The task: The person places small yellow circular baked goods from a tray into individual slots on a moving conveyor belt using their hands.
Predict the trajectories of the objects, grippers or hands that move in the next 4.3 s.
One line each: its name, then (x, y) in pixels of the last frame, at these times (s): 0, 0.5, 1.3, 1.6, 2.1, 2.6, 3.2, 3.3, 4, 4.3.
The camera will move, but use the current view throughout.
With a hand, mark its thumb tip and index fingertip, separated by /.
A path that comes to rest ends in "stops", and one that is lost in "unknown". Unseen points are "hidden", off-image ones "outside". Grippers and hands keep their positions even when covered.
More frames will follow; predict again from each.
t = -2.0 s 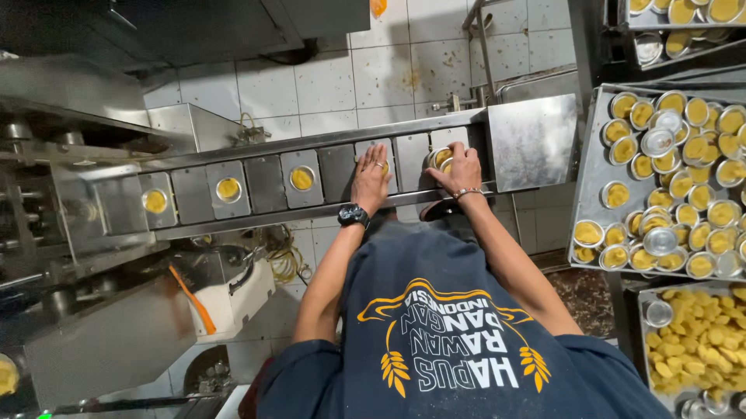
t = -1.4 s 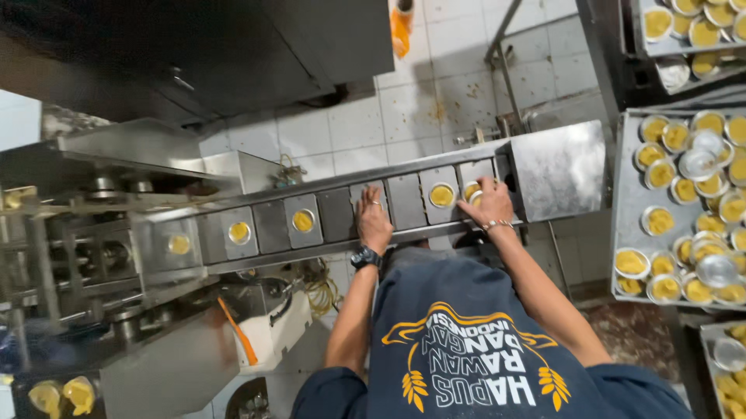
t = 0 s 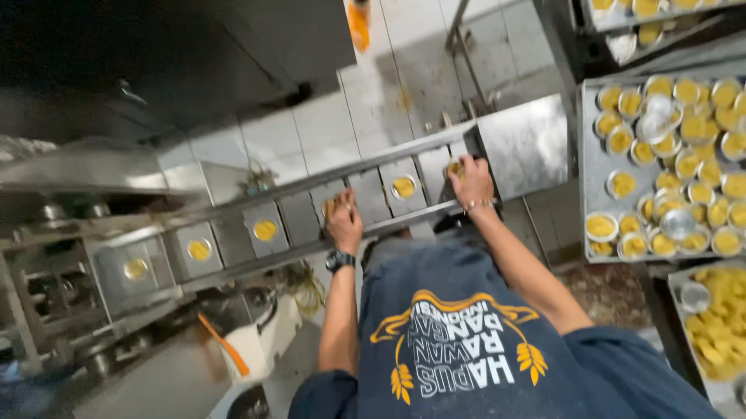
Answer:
yellow pastry in round tin: (335, 208) (315, 209) (286, 230) (286, 230) (286, 230) (286, 230) (286, 230) (286, 230) hidden hidden
stack of yellow pastry tins: (456, 170) (449, 167) (479, 173) (465, 177) (437, 183) (274, 222) stops
yellow pastry in round tin: (621, 184) (621, 184) (621, 184) (621, 184) (621, 184) (689, 185) (580, 185) (560, 185) (410, 185) (382, 194)
stack of yellow pastry tins: hidden hidden hidden hidden (703, 233) outside (726, 208) (727, 203) (672, 182) (653, 176)
left hand: (354, 208)/(354, 188) (341, 201)/(330, 186) (431, 194)/(432, 166) (464, 195)/(472, 167) (432, 195)/(448, 162) (720, 224)/(734, 201) (668, 201)/(677, 197) (663, 197)/(676, 193) (399, 186)/(378, 183) (377, 199)/(362, 190)
right hand: (451, 175)/(460, 159) (442, 175)/(454, 154) (487, 173)/(480, 158) (486, 191)/(483, 175) (682, 238)/(719, 218) outside (687, 214)/(728, 176) (686, 210)/(722, 175) (651, 175)/(692, 168) (633, 176)/(669, 163)

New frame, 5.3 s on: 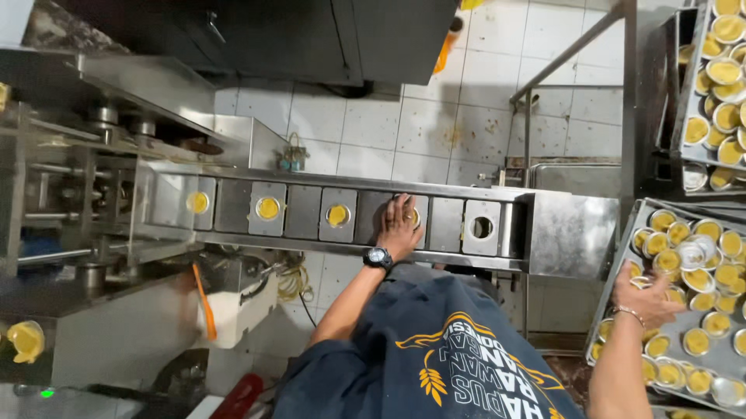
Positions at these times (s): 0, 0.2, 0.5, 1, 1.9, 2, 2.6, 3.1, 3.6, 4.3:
yellow pastry in round tin: (410, 216) (403, 226) (388, 232) (366, 227) (260, 229) stops
stack of yellow pastry tins: (640, 282) (644, 287) (641, 287) (657, 291) (435, 228) (431, 227) (439, 223) (443, 229) (424, 253) (490, 236)
yellow pastry in round tin: hidden hidden hidden hidden (432, 252) (397, 247) (333, 237) (311, 232) stops
yellow pastry in round tin: hidden hidden hidden hidden hidden hidden hidden (349, 223) (331, 220) (295, 215)
yellow pastry in round tin: hidden hidden hidden hidden hidden hidden hidden (438, 229) (410, 222) (369, 222)
left hand: (423, 226)/(414, 197) (410, 225)/(411, 196) (393, 222)/(390, 196) (360, 220)/(354, 195) (406, 253)/(397, 244) (373, 241)/(357, 231) (339, 224)/(315, 207) (362, 227)/(346, 204) (369, 224)/(365, 195) (375, 229)/(371, 206)
right hand: (630, 261)/(653, 273) (633, 266)/(654, 282) (629, 270)/(651, 274) (659, 275)/(668, 284) (442, 207)/(442, 212) (434, 202)/(439, 206) (425, 216)/(437, 210) (436, 226)/(445, 215) (419, 260)/(425, 244) (470, 237)/(488, 226)

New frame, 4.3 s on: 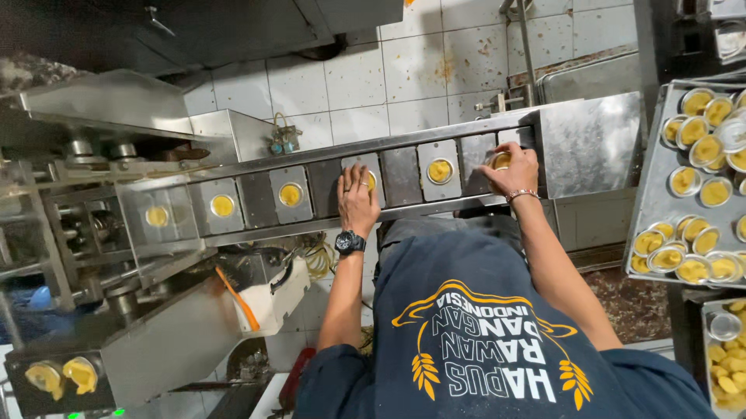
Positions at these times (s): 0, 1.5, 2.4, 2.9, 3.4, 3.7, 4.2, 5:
stack of yellow pastry tins: (501, 162) (495, 164) (498, 171) (496, 183) (487, 195) (489, 185) (485, 169) (295, 179)
yellow pastry in round tin: (366, 182) (196, 229) (196, 229) (196, 229) (196, 229) (196, 229) hidden hidden
yellow pastry in round tin: hidden (494, 161) (441, 173) (407, 178) (372, 194) (345, 204) stops
yellow pastry in round tin: hidden hidden (495, 169) (479, 172) (431, 190) (431, 190) (416, 180) (421, 191)
left hand: (376, 187)/(366, 164) (425, 183)/(421, 152) (394, 181)/(382, 157) (414, 187)/(410, 160) (389, 191)/(381, 164) (414, 194)/(408, 165) (414, 193)/(409, 164) (375, 198)/(371, 167)
right hand: (480, 169)/(497, 151) (490, 158)/(506, 152) (497, 157)/(511, 155) (493, 157)/(508, 161) (475, 176)/(483, 168) (498, 171)/(499, 164) (479, 192)/(480, 172) (693, 233)/(708, 212)

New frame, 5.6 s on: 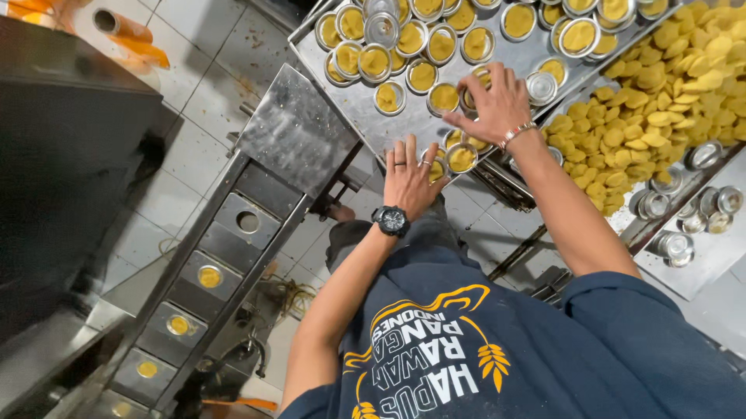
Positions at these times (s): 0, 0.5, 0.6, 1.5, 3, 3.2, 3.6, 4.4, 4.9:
small stack of yellow pastry tins: (434, 170) (414, 160) (405, 158) (190, 304) (167, 326) (165, 333) (157, 344) (164, 331) (142, 354)
stack of yellow pastry tins: (478, 88) (462, 134) (458, 138) (399, 142) (406, 108) (393, 103) (390, 100) (397, 109) (454, 116)
left hand: (448, 178)/(433, 144) (426, 154)/(421, 136) (421, 150)/(413, 130) (199, 290)/(198, 298) (193, 306)/(179, 306) (186, 314)/(168, 316) (180, 328)/(161, 332) (188, 301)/(163, 293) (167, 320)/(147, 317)
right hand: (443, 115)/(467, 91) (444, 166)/(450, 123) (437, 171)/(446, 132) (397, 149)/(406, 129) (386, 97)/(421, 96) (370, 109)/(408, 96) (369, 103)/(398, 93) (384, 100)/(391, 95) (465, 91)/(461, 99)

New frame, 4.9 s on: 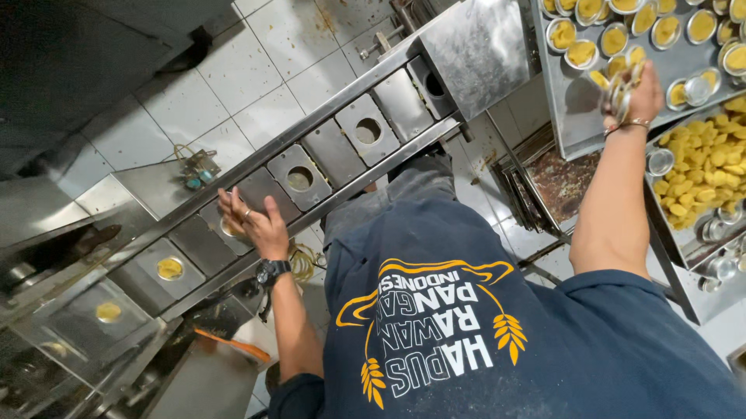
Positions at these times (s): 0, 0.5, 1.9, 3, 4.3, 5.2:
small stack of yellow pastry tins: (234, 223) (184, 265) hidden hidden hidden hidden
stack of yellow pastry tins: (620, 86) (393, 127) (358, 161) (393, 115) (324, 165) (346, 152)
yellow pastry in round tin: hidden hidden (326, 168) (253, 212) (83, 356) (83, 356)
yellow pastry in round tin: hidden hidden hidden (312, 174) (258, 233) (126, 337)
left hand: (266, 197)/(236, 188) (399, 175)/(371, 140) (265, 209)/(244, 190) (280, 198)/(246, 188) (281, 204)/(260, 195) (278, 207)/(258, 194)
right hand: (650, 63)/(636, 71) (405, 92)/(405, 87) (350, 176)/(345, 145) (388, 132)/(392, 95) (325, 181)/(313, 155) (346, 155)/(341, 134)

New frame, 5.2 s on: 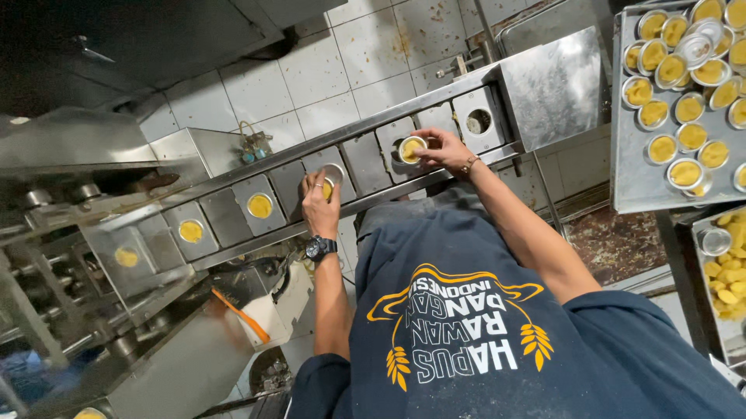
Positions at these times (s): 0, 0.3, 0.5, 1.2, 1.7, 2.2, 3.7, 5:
stack of yellow pastry tins: (411, 149) (397, 158) (373, 160) (332, 182) (368, 172) (731, 156) hidden hidden
yellow pastry in round tin: (326, 184) (317, 189) (306, 194) (170, 236) (170, 236) hidden hidden hidden
yellow pastry in round tin: hidden hidden hidden hidden hidden hidden (656, 74) (254, 215)
stack of yellow pastry tins: hidden hidden hidden hidden hidden hidden (693, 146) (660, 136)
left hand: (337, 182)/(323, 165) (330, 183)/(314, 164) (319, 188)/(306, 170) (267, 204)/(249, 193) (242, 208)/(211, 191) (294, 177)/(270, 165) (668, 83)/(664, 54) (254, 210)/(248, 208)
right hand: (411, 151)/(411, 133) (394, 159)/(392, 146) (375, 160)/(371, 147) (341, 187)/(337, 182) (375, 165)/(366, 158) outside (657, 159)/(687, 131) (638, 128)/(654, 123)

